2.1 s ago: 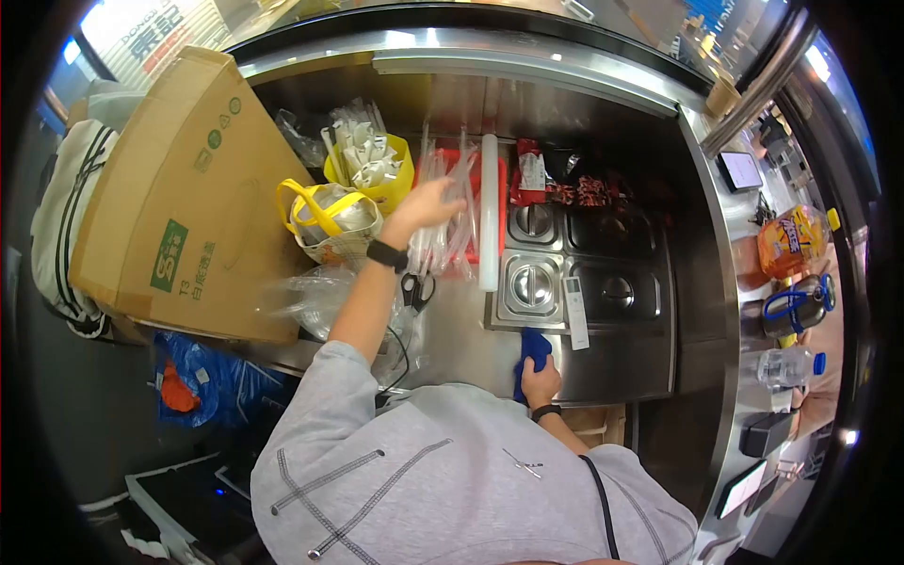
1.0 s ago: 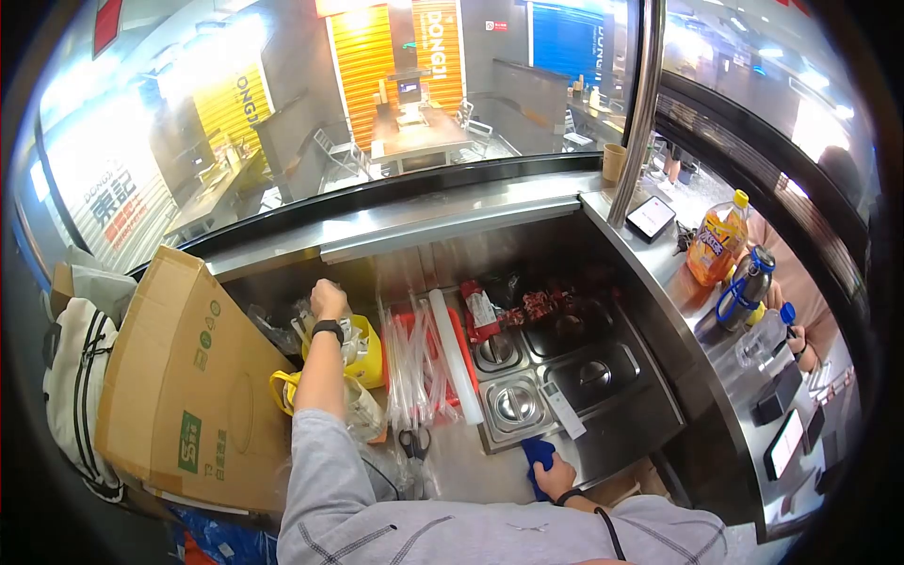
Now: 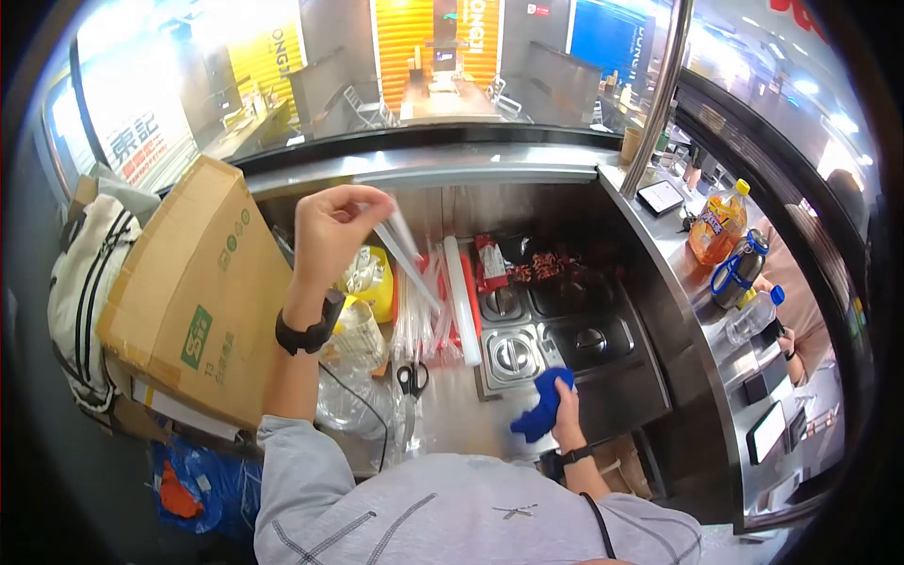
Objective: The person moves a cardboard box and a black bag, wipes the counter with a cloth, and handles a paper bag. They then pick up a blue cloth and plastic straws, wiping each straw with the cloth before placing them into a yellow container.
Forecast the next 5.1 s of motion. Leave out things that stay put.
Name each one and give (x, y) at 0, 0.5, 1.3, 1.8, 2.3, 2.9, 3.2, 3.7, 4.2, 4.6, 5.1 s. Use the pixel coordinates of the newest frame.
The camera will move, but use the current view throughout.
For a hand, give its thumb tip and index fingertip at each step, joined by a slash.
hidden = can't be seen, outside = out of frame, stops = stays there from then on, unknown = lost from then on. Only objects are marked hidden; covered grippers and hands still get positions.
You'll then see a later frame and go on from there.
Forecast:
blue cloth: (544, 404) (501, 405) (472, 431) (474, 429) (482, 420) (485, 425) (479, 429) (489, 426) (491, 422) (473, 418) (482, 425)
clear wrapped plastic straws: (410, 261) (474, 404) (450, 401) (455, 407) (466, 408) (466, 409) (456, 406) (473, 408) (475, 406) (451, 405) (459, 404)
left hand: (386, 208)/(385, 203) (496, 355)/(493, 351) (447, 347)/(451, 347) (455, 360)/(452, 359) (477, 368)/(465, 368) (476, 368)/(462, 372) (461, 365)/(451, 367) (474, 372)/(477, 375) (471, 372)/(472, 370) (455, 365)/(459, 370) (454, 359)/(458, 360)
right hand: (559, 380)/(549, 379) (494, 380)/(493, 367) (464, 421)/(462, 415) (466, 414)/(464, 412) (473, 401)/(470, 399) (477, 412)/(477, 410) (472, 420)/(470, 418) (481, 413)/(479, 412) (482, 408)/(481, 409) (461, 404)/(462, 405) (478, 408)/(476, 409)

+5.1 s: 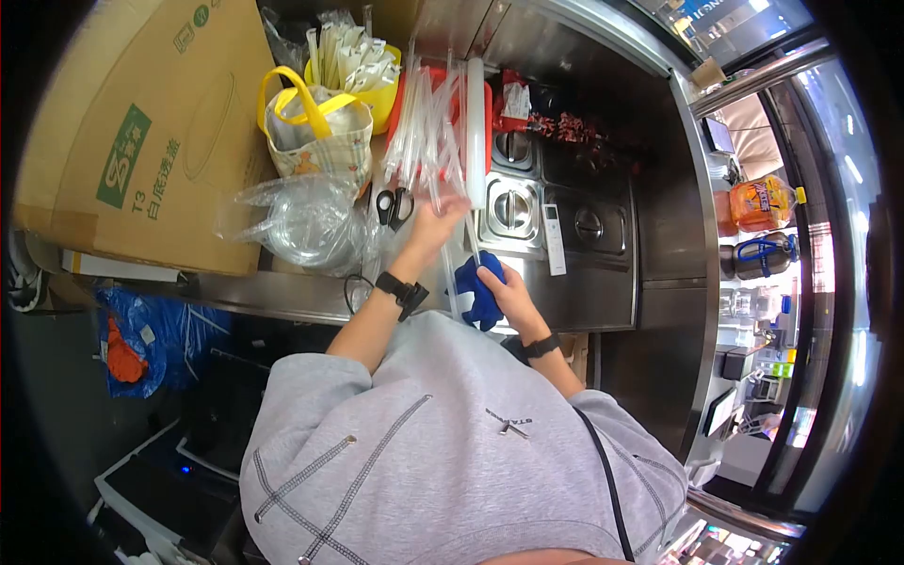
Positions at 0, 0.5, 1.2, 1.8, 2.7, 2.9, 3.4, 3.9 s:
blue cloth: (479, 290) (469, 277) (502, 284) (530, 258) (538, 259) (508, 271) (546, 248) (542, 244)
clear wrapped plastic straws: (459, 257) (451, 248) (440, 229) (497, 268) (510, 248) (512, 242) (553, 226) (550, 225)
left hand: (468, 201)/(468, 202) (457, 195)/(463, 205) (444, 154)/(454, 170) (498, 284)/(497, 290) (492, 267)/(482, 260) (483, 260)/(477, 252) (489, 250)/(484, 256) (490, 254)/(482, 258)
right hand: (481, 268)/(474, 267) (470, 256)/(463, 258) (506, 259)/(497, 261) (546, 237)/(532, 226) (556, 238)/(543, 231) (527, 244)/(516, 237) (565, 229)/(553, 220) (568, 225)/(549, 219)

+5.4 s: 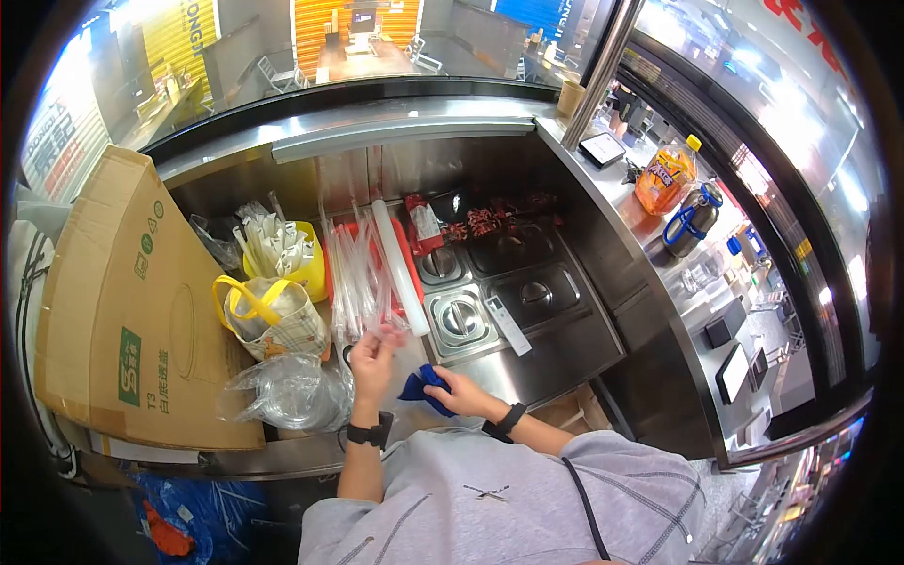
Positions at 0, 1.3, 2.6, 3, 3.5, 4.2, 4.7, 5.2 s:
blue cloth: (427, 388) (450, 364) (474, 388) (478, 385) (481, 382) (492, 382) (491, 415) (503, 439)
clear wrapped plastic straws: (387, 322) (437, 344) (356, 263) hidden hidden hidden hidden hidden
clear wrapped plastic straw: hidden hidden hidden hidden hidden (291, 200) (470, 384) (474, 391)
left hand: (394, 337)/(396, 328) (430, 358)/(426, 348) (377, 258)/(351, 243) (308, 176)/(287, 175) (288, 201)/(281, 202) (268, 178)/(264, 170) (474, 376)/(467, 361) (484, 405)/(480, 398)
right hand: (428, 391)/(425, 376) (458, 344)/(450, 335) (480, 376)/(489, 370) (483, 383)/(493, 375) (484, 384)/(494, 377) (497, 371)/(502, 363) (496, 394)/(478, 379) (491, 428)/(484, 419)

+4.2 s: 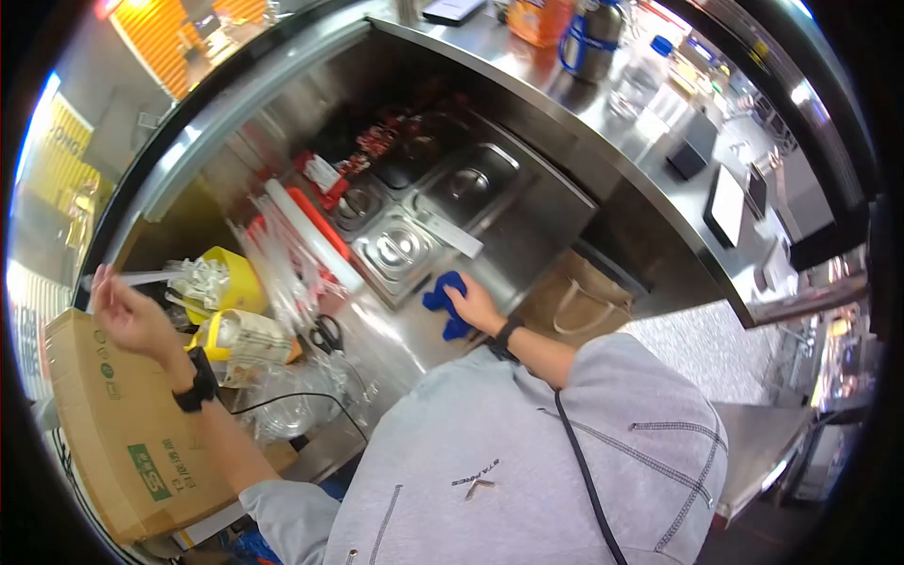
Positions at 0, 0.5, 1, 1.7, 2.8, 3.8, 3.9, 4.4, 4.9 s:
blue cloth: (449, 302) (435, 356) (474, 366) (465, 323) (477, 332) (465, 312) (467, 302) (418, 332) (402, 350)
clear wrapped plastic straw: (138, 278) (392, 335) (420, 330) (454, 264) (458, 284) (455, 280) (453, 275) (380, 252) (332, 306)
left hand: (113, 279)/(107, 276) (393, 325)/(376, 314) (436, 340)/(433, 332) (446, 354)/(451, 355) (456, 358)/(459, 354) (438, 348)/(450, 346) (430, 349)/(442, 349) (412, 330)/(420, 327) (340, 322)/(344, 314)
right hand: (449, 289)/(453, 277) (425, 334)/(407, 321) (452, 362)/(447, 352) (456, 289)/(447, 293) (468, 287)/(455, 296) (461, 272)/(451, 275) (465, 253)/(455, 255) (401, 306)/(393, 305) (388, 347)/(376, 333)

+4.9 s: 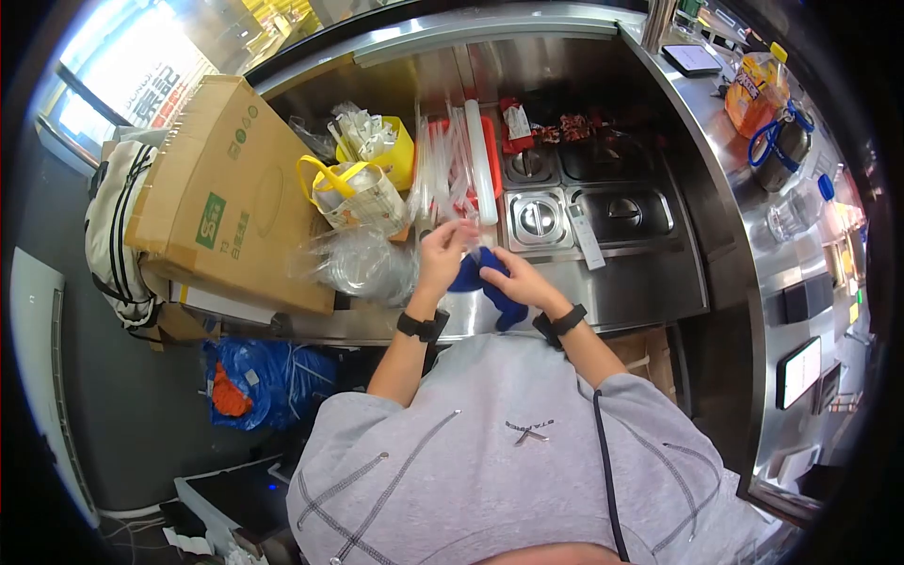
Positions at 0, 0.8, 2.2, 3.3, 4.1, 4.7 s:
blue cloth: (492, 285) (515, 291) (548, 296) (528, 221) (501, 246) (495, 261)
clear wrapped plastic straw: (468, 212) (459, 172) hidden hidden hidden hidden
clear wrapped plastic straws: hidden hidden hidden (491, 245) (474, 253) (464, 248)
left hand: (465, 227)/(471, 225) (464, 205)/(465, 205) (349, 105)/(350, 104) (508, 167)/(508, 161) (494, 186)/(493, 189) (478, 192)/(486, 191)
right hand: (484, 273)/(482, 259) (503, 268)/(501, 271) (552, 268)/(547, 272) (527, 215)/(529, 180) (487, 226)/(486, 215) (480, 244)/(475, 237)

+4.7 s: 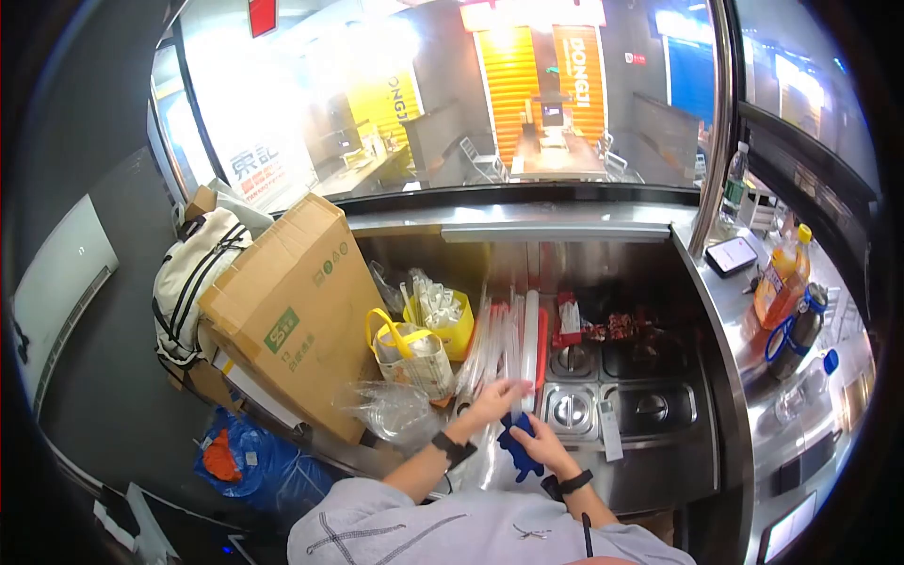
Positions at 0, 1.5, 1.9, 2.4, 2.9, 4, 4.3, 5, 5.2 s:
blue cloth: (521, 446) (566, 424) (547, 436) (540, 442) (593, 422) (551, 455) (598, 427) (574, 469) (542, 490)
clear wrapped plastic straws: (497, 431) (564, 407) (573, 396) (577, 392) (570, 415) (579, 402) (583, 420) (591, 438) (579, 437)
left hand: (522, 386)/(529, 386) (531, 438)/(532, 437) (532, 428)/(532, 430) (532, 428)/(527, 441) (520, 440)/(520, 449) (528, 438)/(528, 449) (532, 450)/(531, 462) (538, 474)/(536, 486) (533, 473)/(527, 488)
right hand: (512, 431)/(510, 423) (579, 405)/(573, 396) (554, 413)/(548, 402) (541, 423)/(536, 414) (609, 399)/(603, 393) (556, 421)/(549, 419) (608, 409)/(597, 404) (579, 450)/(571, 448) (547, 461)/(542, 457)

